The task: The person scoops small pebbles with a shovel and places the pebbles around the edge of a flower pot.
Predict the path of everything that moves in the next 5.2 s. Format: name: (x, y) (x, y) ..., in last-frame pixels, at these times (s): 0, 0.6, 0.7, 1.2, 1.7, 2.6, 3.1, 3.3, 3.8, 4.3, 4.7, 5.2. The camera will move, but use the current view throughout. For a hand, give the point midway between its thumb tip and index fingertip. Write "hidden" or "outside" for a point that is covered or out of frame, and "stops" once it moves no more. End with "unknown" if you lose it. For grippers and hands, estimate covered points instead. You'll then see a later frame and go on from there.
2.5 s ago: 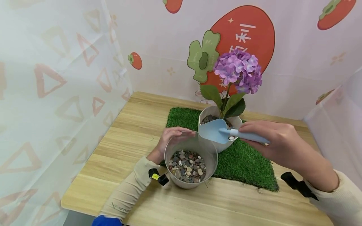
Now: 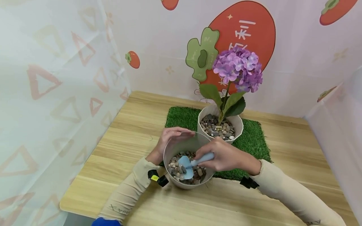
light blue small shovel: (194, 163) (201, 156) (203, 155) (213, 153) (229, 144) (237, 132) (235, 130) (236, 130) (240, 130) (242, 129) (243, 129) (249, 125)
scoopful of small pebbles: hidden (179, 160) (180, 159) (189, 154) (205, 141) (216, 128) (215, 128) (215, 129) (217, 130) (213, 129) stops
right hand: (196, 165) (208, 157) (210, 156) (222, 154) (239, 146) (244, 133) (239, 132) (240, 131) (242, 132) (244, 131) (244, 131) (253, 127)

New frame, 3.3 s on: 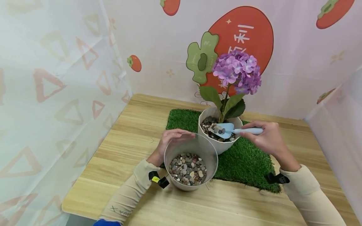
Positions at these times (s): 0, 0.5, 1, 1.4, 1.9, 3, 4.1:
light blue small shovel: (236, 131) (239, 131) (241, 130) (242, 131) (249, 126) (285, 126) (287, 144)
right hand: (240, 132) (242, 133) (243, 132) (244, 132) (252, 128) (289, 128) (286, 143)

